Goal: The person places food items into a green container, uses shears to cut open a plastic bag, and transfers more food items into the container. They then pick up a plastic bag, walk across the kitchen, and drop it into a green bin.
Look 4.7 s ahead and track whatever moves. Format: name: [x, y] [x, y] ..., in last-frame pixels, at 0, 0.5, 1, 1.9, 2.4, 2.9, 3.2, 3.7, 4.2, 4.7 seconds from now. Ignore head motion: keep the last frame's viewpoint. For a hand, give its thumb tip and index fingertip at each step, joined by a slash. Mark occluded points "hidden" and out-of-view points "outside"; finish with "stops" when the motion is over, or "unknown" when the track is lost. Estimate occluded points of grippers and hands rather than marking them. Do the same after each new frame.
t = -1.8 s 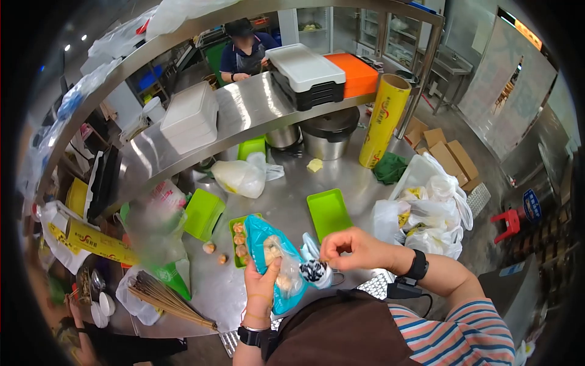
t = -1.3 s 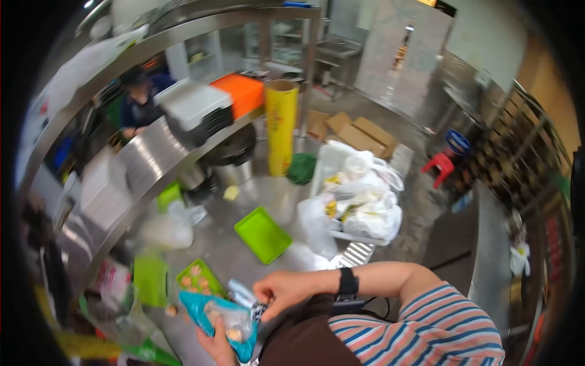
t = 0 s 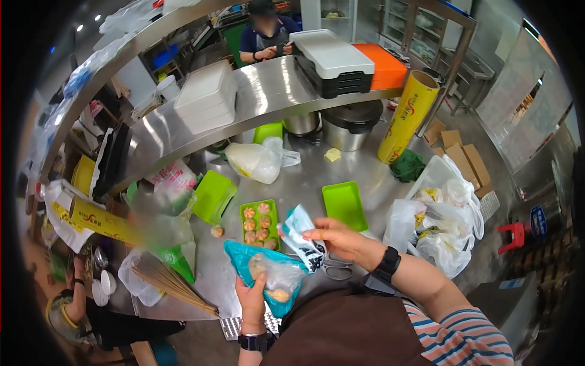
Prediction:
teal and white printed food bag: [279, 267] [270, 268] [276, 256] [290, 264] [298, 263] [315, 268] [304, 264] [264, 261] [297, 265] [306, 286]
tan pouch-shaped dumpling: [259, 263] [242, 261] [240, 247] [251, 251] [259, 246] [297, 228] [317, 217] [346, 202] [334, 193] [334, 193]
tan pouch-shaped dumpling: [260, 274] [243, 274] [244, 259] [258, 264] [272, 261] [305, 239] [323, 227] [348, 209] stops
tan pouch-shaped dumpling: [280, 295] [260, 297] [254, 287] [260, 293] [272, 289] [284, 299] [281, 299] [253, 304] [272, 303] [283, 294]
left hand: [260, 273]/[251, 261] [229, 278]/[236, 273] [221, 262]/[229, 266] [229, 266]/[239, 265] [248, 264]/[247, 258] [265, 275]/[268, 265] [262, 279]/[256, 271] [223, 287]/[234, 276] [244, 274]/[252, 263] [264, 277]/[268, 271]
right hand: [304, 233]/[299, 228] [320, 231]/[315, 226] [339, 235]/[334, 219] [338, 245]/[313, 243] [312, 253]/[288, 253] [319, 281]/[303, 275] [308, 260]/[298, 249] [344, 212]/[347, 203] [319, 272]/[306, 268] [306, 303]/[293, 299]

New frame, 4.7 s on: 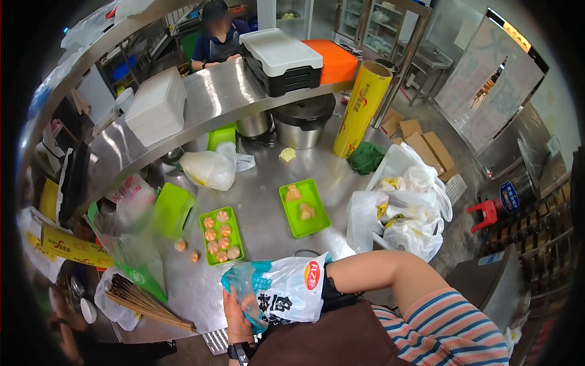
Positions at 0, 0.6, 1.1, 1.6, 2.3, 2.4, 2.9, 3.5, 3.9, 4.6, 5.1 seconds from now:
teal and white printed food bag: [274, 291] [273, 287] [228, 287] [265, 309] [295, 224] [306, 220] [324, 222] [330, 225] [317, 225] [289, 200] [186, 240]
clear and green plastic packaging: [133, 252] [133, 252] [133, 252] [133, 252] [118, 243] [119, 247] [126, 246] [159, 290] [186, 292] [174, 265] [131, 282]
tan pouch-shaped dumpling: [249, 302] [291, 251] [317, 217] stops
left hand: [232, 287]/[235, 280] [228, 288]/[230, 282] [196, 316]/[198, 307] [217, 294]/[214, 285] [138, 263]/[111, 261] [130, 253]/[102, 249] [144, 280]/[143, 273] [169, 329]/[167, 323] [187, 318]/[147, 296] [170, 293]/[158, 279] [162, 302]/[168, 293]
right hand: [276, 308]/[262, 306] [273, 302]/[263, 295] [312, 218]/[311, 208] [253, 298]/[222, 254] [299, 234]/[295, 223] [310, 230]/[306, 217] [328, 236]/[329, 216] [334, 239]/[331, 216] [320, 230]/[305, 225] [298, 209]/[284, 208] [211, 265]/[204, 243]

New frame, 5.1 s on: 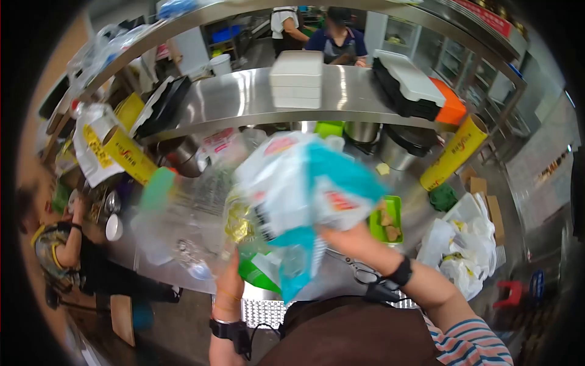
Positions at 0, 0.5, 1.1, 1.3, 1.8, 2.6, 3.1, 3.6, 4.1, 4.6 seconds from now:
teal and white printed food bag: [302, 201] [247, 250] [266, 243] [286, 269] [283, 286] [305, 285] [344, 272] [392, 305] [438, 332] [495, 320]
clear and green plastic packaging: [206, 220] [207, 233] [211, 241] [262, 225] [263, 235] [307, 248] [317, 254] [391, 277] [452, 310] [495, 315]
left hand: [232, 251]/[239, 245] [271, 266]/[263, 256] [265, 257]/[255, 243] [264, 271]/[250, 246] [269, 285]/[238, 267] [281, 281]/[281, 273] [293, 276]/[293, 259] [358, 276]/[359, 263] [392, 318]/[395, 313] [490, 305]/[489, 306]
right hand: [317, 231]/[316, 210] [297, 283]/[280, 243] [323, 239]/[298, 237] [299, 260]/[277, 251] [287, 241]/[275, 235] [322, 259]/[310, 233] [353, 264]/[351, 248] [413, 294]/[417, 284] [463, 351]/[481, 336] [491, 340]/[512, 314]

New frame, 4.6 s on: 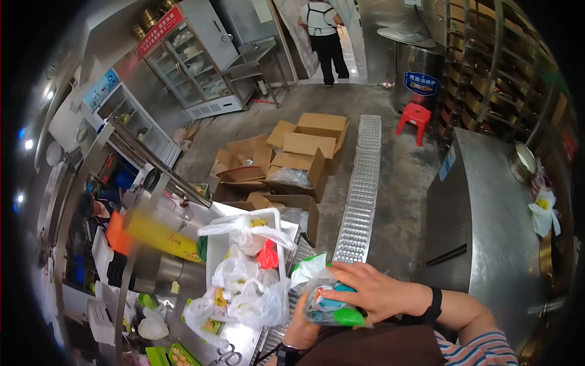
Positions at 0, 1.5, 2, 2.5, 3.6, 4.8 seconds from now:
teal and white printed food bag: [334, 295] [355, 48] [329, 34] hidden [175, 114] [117, 176]
clear and green plastic packaging: [322, 295] [355, 47] [329, 34] hidden [175, 118] [114, 179]
left hand: [312, 285]/[323, 276] [343, 48]/[348, 52] [313, 44]/[313, 47] unknown
right hand: [354, 320]/[321, 292] [357, 46]/[356, 42] [332, 37]/[331, 36] unknown

